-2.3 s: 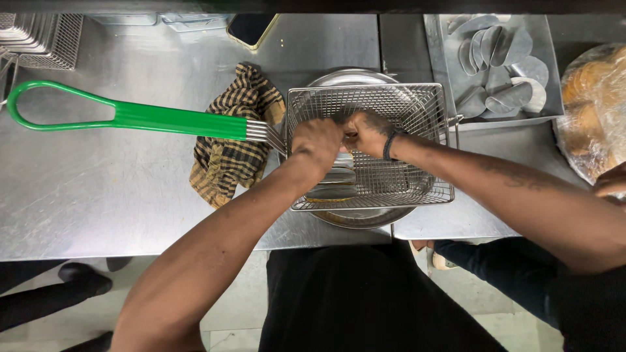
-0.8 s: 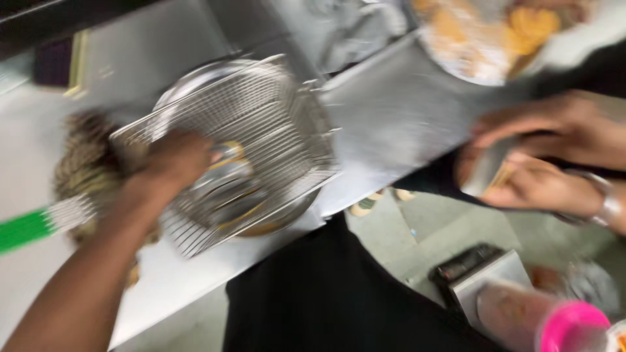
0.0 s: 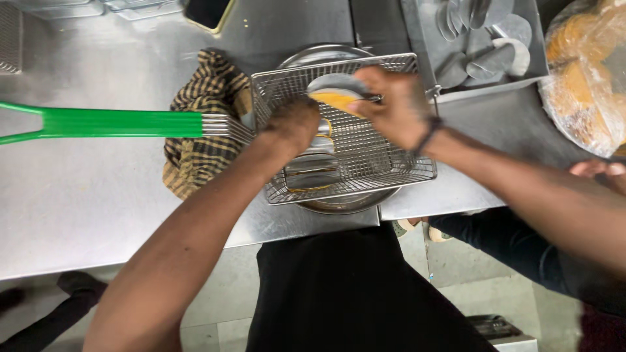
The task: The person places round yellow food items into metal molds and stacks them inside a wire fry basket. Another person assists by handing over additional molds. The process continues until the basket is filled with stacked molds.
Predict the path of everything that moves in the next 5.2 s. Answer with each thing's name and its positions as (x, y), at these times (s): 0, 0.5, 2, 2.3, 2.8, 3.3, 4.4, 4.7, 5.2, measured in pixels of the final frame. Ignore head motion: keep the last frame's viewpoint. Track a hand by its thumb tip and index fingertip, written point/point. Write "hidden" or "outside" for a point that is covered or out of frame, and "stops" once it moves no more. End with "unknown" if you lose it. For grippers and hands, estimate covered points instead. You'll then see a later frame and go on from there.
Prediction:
wire fry basket with green handle: (342, 132) (342, 132) (342, 132) (342, 132) (342, 132) (342, 132) (350, 119) (336, 126) (335, 114)
metal mold with yellow tortilla: (319, 129) (319, 131) hidden hidden (318, 128) (327, 122) (305, 125) stops
metal mold with yellow tortilla: (338, 92) (302, 95) (284, 104) (285, 106) (295, 112) (302, 105) (309, 105) stops
metal mold with yellow tortilla: hidden hidden hidden hidden hidden (582, 172) (582, 172) (586, 180) outside
left hand: (305, 121)/(306, 120) (313, 124)/(308, 121) (304, 119)/(307, 113) (303, 122)/(307, 115) (305, 138)/(299, 112) (309, 133)/(310, 108) (464, 169)/(478, 138) (469, 178)/(479, 147) (411, 165)/(417, 132)
right hand: (355, 105)/(359, 78) (318, 104)/(310, 85) (315, 101)/(298, 91) (316, 100)/(301, 95) (336, 87)/(325, 68) (379, 115)/(370, 90) outside outside (586, 188)/(586, 179)

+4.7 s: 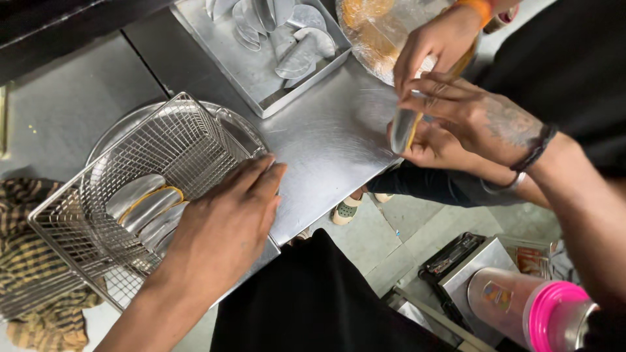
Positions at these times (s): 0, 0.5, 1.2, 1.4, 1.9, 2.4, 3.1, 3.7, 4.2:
wire fry basket with green handle: (156, 200) (168, 178) (168, 178) (168, 178) (185, 190) (177, 199) (176, 196) (178, 196) (164, 198)
metal mold with yellow tortilla: (405, 127) (455, 139) (236, 177) (229, 178) (251, 205) (252, 213) (254, 216) (251, 215) (241, 218)
left hand: (274, 202)/(273, 166) (208, 223)/(199, 188) (200, 207)/(188, 175) (197, 209)/(193, 181) (215, 213)/(224, 199) (224, 218)/(229, 219) (229, 219)/(232, 220) (229, 221)/(231, 222) (228, 228)/(237, 221)
right hand: (422, 152)/(410, 113) (402, 138)/(392, 134) (213, 204)/(192, 164) (248, 179)/(257, 164) (275, 219)/(278, 222) (278, 229)/(278, 229) (280, 228)/(278, 225) (283, 226)/(282, 224) (277, 227)/(277, 226)

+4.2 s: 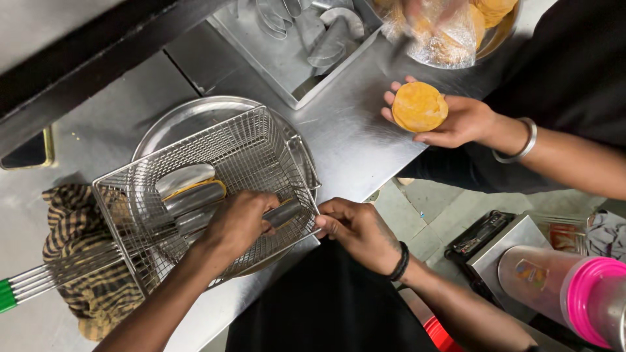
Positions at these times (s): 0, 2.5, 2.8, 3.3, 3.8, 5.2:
wire fry basket with green handle: (207, 200) (208, 199) (208, 199) (208, 199) (208, 199) (232, 187)
metal mold with yellow tortilla: hidden (315, 124) (233, 182) (227, 206) (226, 201) (270, 197)
left hand: (268, 225)/(276, 217) (267, 219)/(271, 219) (270, 209)/(272, 202) (269, 194)/(270, 191) (270, 203)/(273, 198) (258, 210)/(260, 204)
right hand: (319, 221)/(317, 220) (348, 156)/(344, 138) (256, 189)/(240, 158) (264, 218)/(222, 187) (245, 214)/(226, 183) (284, 205)/(276, 184)

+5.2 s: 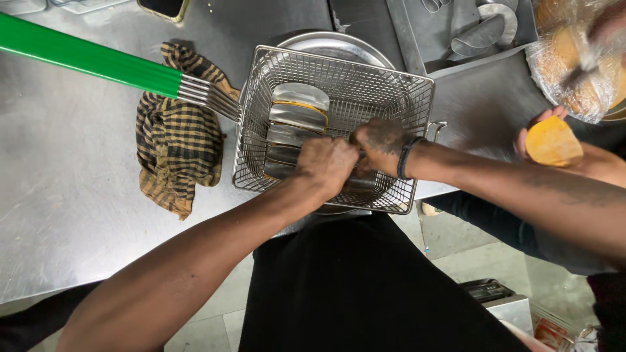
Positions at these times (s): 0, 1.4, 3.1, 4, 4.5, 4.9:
metal mold with yellow tortilla: hidden (588, 143) outside (349, 133) (350, 134) (348, 138)
left hand: (339, 163)/(342, 159) (341, 188)/(344, 147) (339, 190)/(340, 155) (338, 173)/(338, 161) (332, 169)/(338, 156) (333, 170)/(337, 156)
right hand: (362, 171)/(364, 148) outside (617, 153)/(617, 135) (363, 149)/(363, 130) (363, 150)/(359, 136) (361, 154)/(361, 140)

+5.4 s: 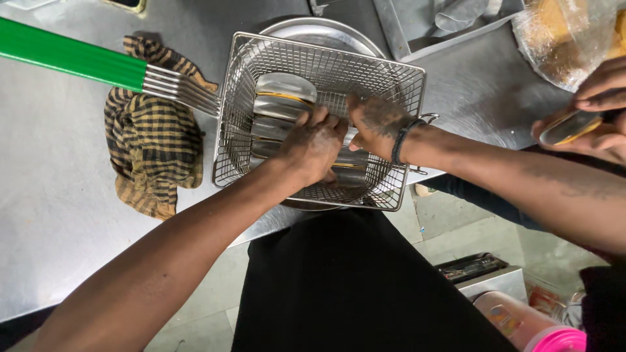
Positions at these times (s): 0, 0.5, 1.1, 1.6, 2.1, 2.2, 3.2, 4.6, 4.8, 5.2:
wire fry basket with green handle: (319, 120) (319, 120) (319, 120) (319, 120) (319, 120) (319, 120) (319, 122) (320, 133) (340, 127) (313, 139)
metal mold with yellow tortilla: (346, 135) (345, 134) (346, 134) (345, 136) (352, 137) (354, 140) (354, 153) stops
metal mold with yellow tortilla: (570, 127) (570, 127) (570, 127) (602, 164) (584, 64) (374, 94) (344, 115) (349, 129) hidden hidden
left hand: (331, 181)/(337, 126) (326, 183)/(340, 120) (326, 185)/(338, 119) (327, 185)/(341, 119) (332, 191)/(344, 123) (333, 189)/(345, 125) (328, 156)/(340, 130) (329, 196)/(336, 119) (358, 168)/(346, 132) unknown
right hand: (353, 146)/(358, 114) (383, 124)/(362, 76) outside (612, 138)/(594, 103) (532, 96)/(544, 59) (400, 106)/(403, 80) (359, 126)/(357, 112) (359, 126)/(352, 119) (361, 130)/(351, 126) (327, 128)/(316, 119)

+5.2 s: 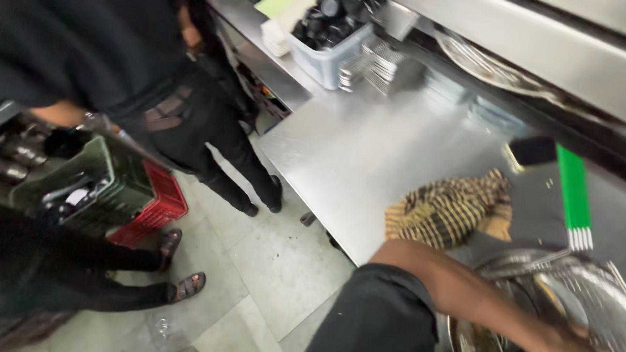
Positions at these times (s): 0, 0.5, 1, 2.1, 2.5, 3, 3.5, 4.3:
right hand: (551, 333)/(545, 318) (483, 269)/(481, 255) outside outside unknown

